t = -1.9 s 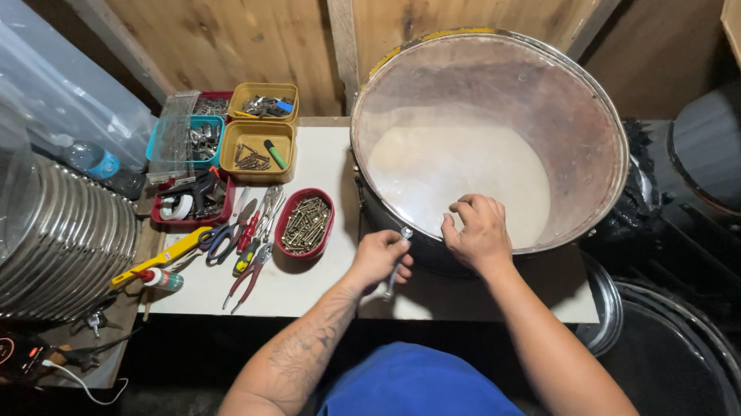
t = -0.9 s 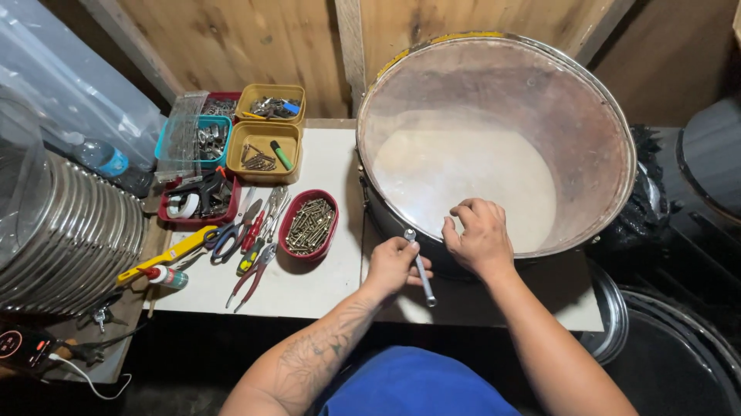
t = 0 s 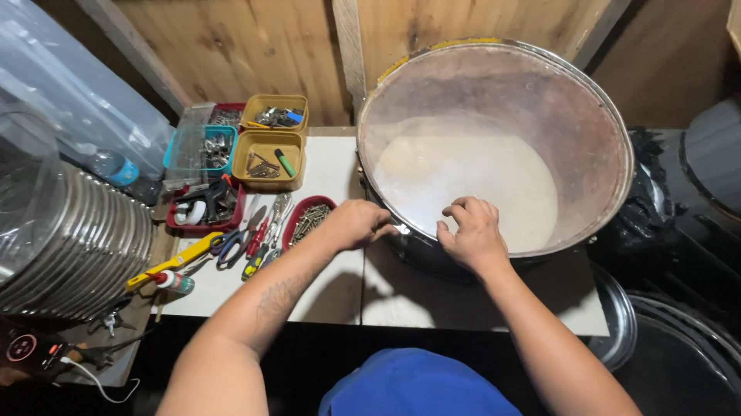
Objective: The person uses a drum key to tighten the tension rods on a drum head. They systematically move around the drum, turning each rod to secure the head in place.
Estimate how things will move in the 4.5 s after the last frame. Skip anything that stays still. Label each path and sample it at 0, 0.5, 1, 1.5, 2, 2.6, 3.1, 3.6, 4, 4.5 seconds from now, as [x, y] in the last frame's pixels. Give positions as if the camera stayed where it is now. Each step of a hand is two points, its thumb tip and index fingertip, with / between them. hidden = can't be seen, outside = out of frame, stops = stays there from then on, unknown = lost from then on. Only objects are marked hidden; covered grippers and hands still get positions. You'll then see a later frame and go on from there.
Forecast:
small silver wrench: [388, 228] [405, 261] [418, 262] [391, 225] [409, 263] [411, 263] [388, 225] [408, 263] [422, 259] [386, 225]
left hand: [395, 229]/[379, 226] [408, 244]/[405, 242] [415, 238]/[417, 242] [395, 230]/[385, 227] [413, 243]/[411, 243] [415, 238]/[419, 239] [389, 227]/[384, 220] [414, 244]/[411, 243] [419, 237]/[420, 240] [386, 219]/[383, 215]

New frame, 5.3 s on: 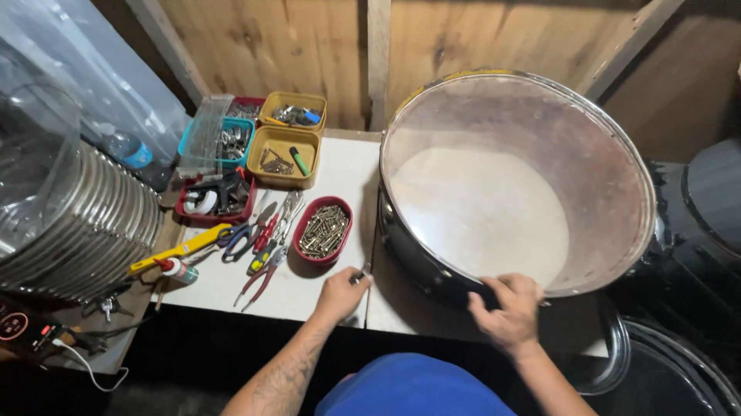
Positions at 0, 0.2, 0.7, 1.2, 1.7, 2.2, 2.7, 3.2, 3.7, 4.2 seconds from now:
small silver wrench: [357, 278] [354, 274] [365, 277] [394, 281] [418, 286] [401, 263] [407, 266] [413, 272] [410, 265] [411, 296]
large black drum with clear head: [516, 190] [518, 200] [506, 199] [489, 173] [494, 173] stops
left hand: [370, 280]/[363, 281] [366, 272]/[361, 279] [376, 277]/[372, 280] [396, 281]/[395, 281] [420, 270]/[418, 270] [417, 262]/[410, 259] [420, 267]/[417, 267] [420, 271]/[424, 277] [422, 267]/[419, 274] [419, 275]/[417, 273]
right hand: [472, 296]/[481, 282] [513, 308]/[514, 309] [541, 291]/[554, 313] [524, 250]/[537, 256] [453, 228]/[460, 227] [449, 238]/[455, 228] [453, 246]/[460, 236] stops

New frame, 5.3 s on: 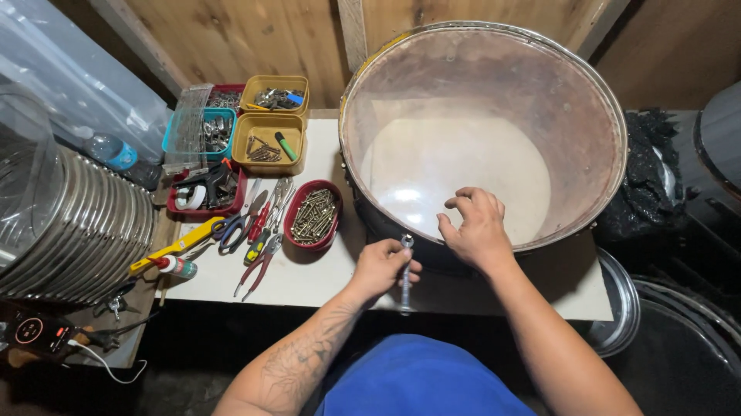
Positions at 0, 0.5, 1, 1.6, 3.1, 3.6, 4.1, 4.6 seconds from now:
small silver wrench: [406, 275] [392, 238] [410, 274] [395, 242] [407, 271] [411, 268] [392, 234] [394, 270]
left hand: [410, 252]/[409, 251] [400, 239]/[399, 238] [412, 249]/[413, 250] [402, 244]/[401, 246] [412, 246]/[415, 250] [414, 244]/[416, 247] [399, 238]/[384, 236] [403, 246]/[405, 248]

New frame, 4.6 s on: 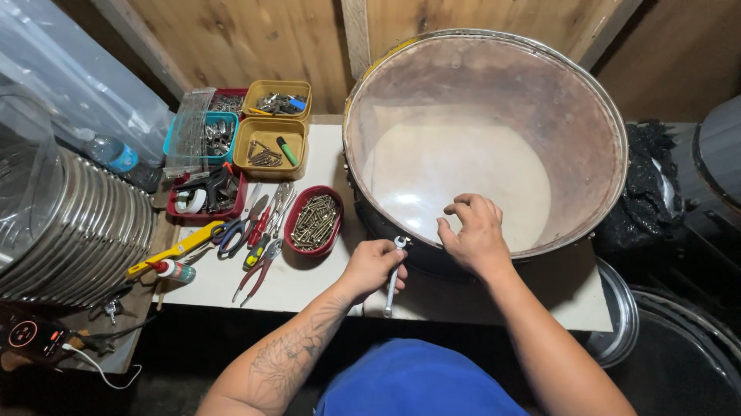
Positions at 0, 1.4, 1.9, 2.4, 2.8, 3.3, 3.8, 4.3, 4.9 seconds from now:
small silver wrench: [394, 277] [402, 271] [397, 238] [409, 272] [397, 239] [412, 274] [400, 243] [399, 263] [408, 273]
left hand: [403, 254]/[405, 256] [408, 248]/[410, 248] [407, 239]/[394, 239] [415, 248]/[416, 249] [408, 241]/[395, 242] [416, 250]/[421, 252] [407, 243]/[406, 245] [412, 245]/[417, 247] [413, 249]/[420, 254]

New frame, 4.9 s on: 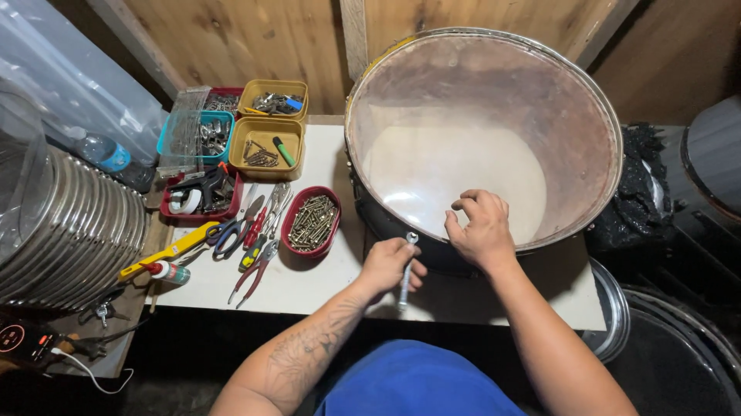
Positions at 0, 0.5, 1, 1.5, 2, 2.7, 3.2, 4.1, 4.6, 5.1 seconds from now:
small silver wrench: [408, 272] [399, 237] [411, 273] [399, 242] [399, 243] [407, 271] [401, 249] [401, 262] [400, 237] [412, 272]
left hand: [413, 248]/[419, 253] [407, 239]/[399, 242] [414, 246]/[422, 253] [408, 242]/[407, 244] [408, 240]/[405, 247] [414, 244]/[421, 249] [408, 243]/[411, 250] [410, 241]/[416, 250] [410, 236]/[400, 242] [414, 244]/[421, 251]

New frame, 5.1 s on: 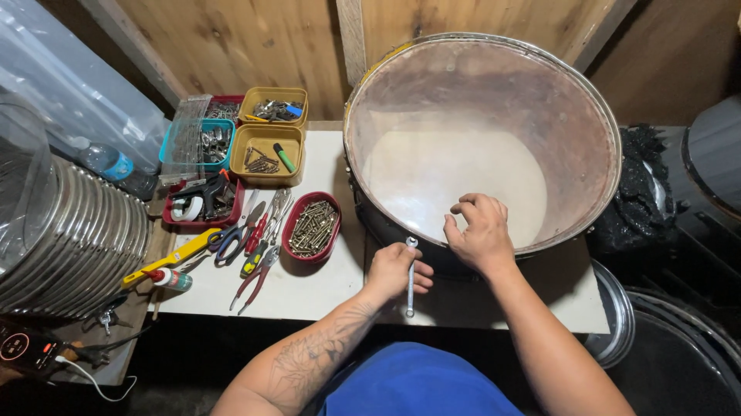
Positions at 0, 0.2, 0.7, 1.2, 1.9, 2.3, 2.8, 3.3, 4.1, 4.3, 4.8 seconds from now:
small silver wrench: [411, 277] [400, 252] [405, 279] [400, 243] [399, 246] [404, 276] [401, 241] [414, 278] [413, 278] [408, 273] [400, 246]
left hand: [413, 249]/[421, 256] [408, 245]/[410, 251] [410, 249]/[417, 257] [408, 243]/[397, 248] [408, 243]/[404, 249] [411, 249]/[417, 257] [409, 242]/[400, 248] [413, 247]/[422, 255] [413, 245]/[421, 253] [413, 243]/[420, 252] [411, 255]/[395, 253]

